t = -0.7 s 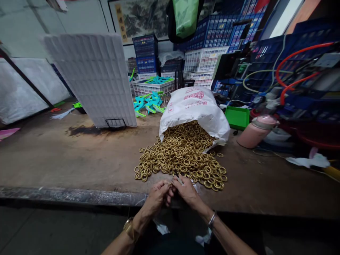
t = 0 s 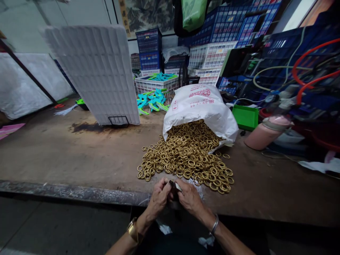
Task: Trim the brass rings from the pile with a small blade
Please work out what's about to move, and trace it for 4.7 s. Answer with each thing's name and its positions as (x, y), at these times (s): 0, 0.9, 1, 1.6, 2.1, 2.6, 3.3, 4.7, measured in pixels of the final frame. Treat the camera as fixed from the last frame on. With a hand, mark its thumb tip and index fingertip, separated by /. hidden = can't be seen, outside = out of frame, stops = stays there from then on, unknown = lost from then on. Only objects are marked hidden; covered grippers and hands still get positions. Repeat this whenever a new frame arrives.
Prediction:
small blade with white handle: (177, 186) (157, 170) (158, 170) (182, 170) (182, 179) (186, 180) (178, 178) (189, 172)
brass ring: (172, 184) (156, 190) (154, 191) hidden hidden hidden hidden hidden
brass ring: hidden hidden hidden (174, 177) (175, 184) (175, 186) (176, 190) hidden
left hand: (172, 183)/(171, 187) (156, 184)/(158, 184) (156, 183)/(157, 186) (168, 182)/(172, 176) (173, 187)/(176, 190) (173, 184)/(175, 192) (174, 188)/(175, 196) (177, 175)/(177, 177)
right hand: (182, 193)/(175, 190) (165, 174)/(161, 169) (164, 174)/(161, 169) (176, 175)/(177, 179) (176, 179)/(177, 185) (180, 180)/(179, 188) (182, 182)/(178, 181) (179, 174)/(179, 175)

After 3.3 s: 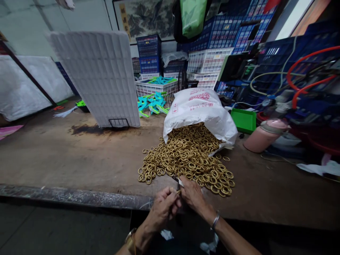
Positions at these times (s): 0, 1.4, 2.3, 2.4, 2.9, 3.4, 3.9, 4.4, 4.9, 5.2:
small blade with white handle: (179, 181) (190, 175) (188, 177) (186, 177) (185, 178) (181, 181) (183, 180) (182, 182) (181, 183) (182, 185)
brass ring: hidden (178, 180) (177, 182) (178, 182) (178, 183) (177, 188) (174, 187) (173, 190) (171, 188) (171, 187)
left hand: (176, 191)/(177, 199) (178, 178)/(178, 180) (177, 180)/(177, 187) (178, 181)/(177, 189) (177, 181)/(176, 187) (177, 185)/(176, 191) (170, 181)/(171, 188) (172, 185)/(171, 190) (173, 188)/(172, 188) (173, 188)/(172, 189)
right hand: (183, 185)/(179, 184) (180, 177)/(180, 178) (179, 177)/(180, 184) (178, 177)/(180, 184) (180, 179)/(181, 187) (185, 187)/(181, 187) (174, 183)/(173, 188) (174, 182)/(172, 184) (173, 183)/(171, 185) (178, 186)/(176, 190)

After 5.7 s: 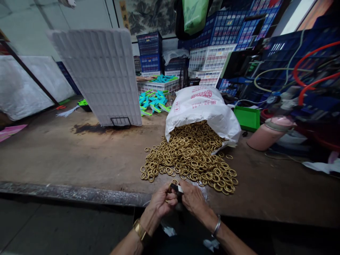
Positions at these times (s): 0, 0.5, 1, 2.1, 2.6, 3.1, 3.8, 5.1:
small blade with white handle: (178, 188) (170, 171) (172, 170) (181, 179) (180, 182) (177, 190) (172, 178) (180, 183)
bunch of brass rings: (165, 203) (163, 206) (160, 194) hidden (167, 201) (167, 200) (158, 202) hidden
brass ring: (174, 184) (166, 197) hidden hidden hidden hidden hidden hidden
left hand: (175, 184)/(171, 186) (168, 193)/(170, 188) (164, 178)/(164, 182) (172, 182)/(170, 188) (171, 186)/(173, 192) (169, 185)/(170, 192) (160, 184)/(161, 191) (172, 188)/(173, 195)
right hand: (186, 192)/(178, 189) (175, 174)/(172, 173) (177, 174)/(172, 170) (176, 180)/(176, 186) (174, 182)/(174, 189) (180, 196)/(174, 195) (174, 180)/(173, 178) (174, 184)/(176, 191)

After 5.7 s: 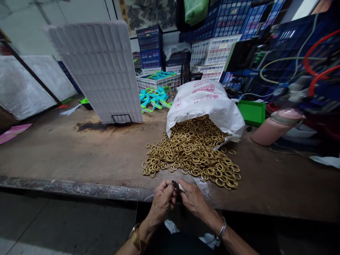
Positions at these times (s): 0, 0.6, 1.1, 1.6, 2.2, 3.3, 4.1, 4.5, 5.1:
small blade with white handle: (180, 187) (173, 170) (176, 170) (195, 181) (205, 185) (191, 195) (191, 196) (189, 195) (175, 166)
brass ring: hidden hidden hidden (186, 190) (197, 192) (185, 192) (184, 193) (179, 198) hidden
left hand: (174, 183)/(173, 189) (165, 184)/(167, 190) (167, 184)/(166, 189) (191, 198)/(194, 194) (199, 193)/(197, 199) (188, 192)/(186, 197) (187, 197)/(187, 201) (186, 199)/(188, 205) (169, 190)/(172, 194)
right hand: (183, 193)/(178, 192) (176, 173)/(172, 168) (178, 173)/(176, 172) (186, 186)/(188, 188) (197, 186)/(195, 191) (198, 201)/(190, 196) (198, 202)/(190, 199) (196, 200)/(188, 197) (182, 171)/(178, 167)

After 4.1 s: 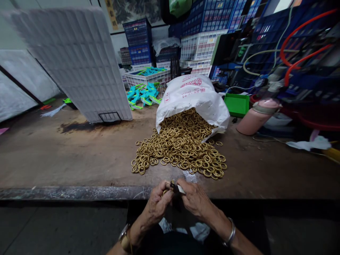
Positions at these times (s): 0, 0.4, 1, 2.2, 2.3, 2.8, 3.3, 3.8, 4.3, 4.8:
small blade with white handle: (180, 189) (178, 189) (164, 162) (179, 181) (179, 176) (174, 177) (173, 181) (172, 176) (167, 163) (173, 170)
bunch of brass rings: hidden hidden (154, 203) (155, 187) (155, 187) hidden hidden hidden (153, 201) (153, 195)
brass ring: (171, 187) (165, 192) hidden hidden hidden hidden hidden hidden hidden hidden
brass ring: hidden hidden hidden (167, 181) (168, 182) (167, 182) (165, 181) (168, 189) hidden hidden
left hand: (173, 190)/(174, 195) (171, 192)/(174, 198) (156, 185)/(159, 189) (167, 180)/(166, 185) (167, 181)/(167, 186) (167, 182)/(167, 189) (164, 181)/(164, 186) (166, 188)/(167, 194) (156, 184)/(159, 185) (158, 180)/(159, 182)
right hand: (185, 194)/(178, 192) (184, 193)/(177, 190) (171, 165)/(167, 162) (173, 180)/(171, 181) (172, 176)/(172, 179) (168, 177)/(170, 183) (173, 183)/(170, 186) (177, 181)/(172, 179) (169, 165)/(170, 162) (167, 171)/(168, 173)

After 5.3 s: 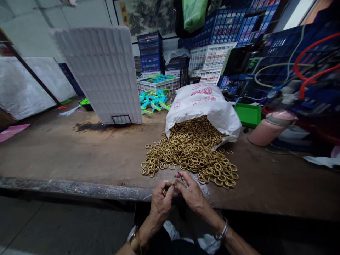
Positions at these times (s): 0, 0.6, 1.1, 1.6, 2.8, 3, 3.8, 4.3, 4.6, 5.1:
small blade with white handle: (183, 182) (183, 177) (179, 187) (180, 179) (173, 174) (176, 176) (179, 177) (179, 179) (180, 180) (181, 177)
left hand: (175, 186)/(176, 189) (176, 183)/(176, 191) (175, 181)/(173, 188) (176, 190)/(175, 197) (165, 181)/(164, 184) (167, 179)/(167, 180) (174, 183)/(175, 191) (171, 182)/(171, 190) (172, 183)/(171, 192) (170, 186)/(174, 183)
right hand: (175, 181)/(175, 180) (176, 178)/(177, 190) (182, 193)/(177, 192) (185, 182)/(180, 181) (180, 177)/(177, 175) (181, 180)/(177, 177) (175, 178)/(174, 185) (172, 180)/(173, 185) (173, 180)/(173, 185) (173, 181)/(177, 188)

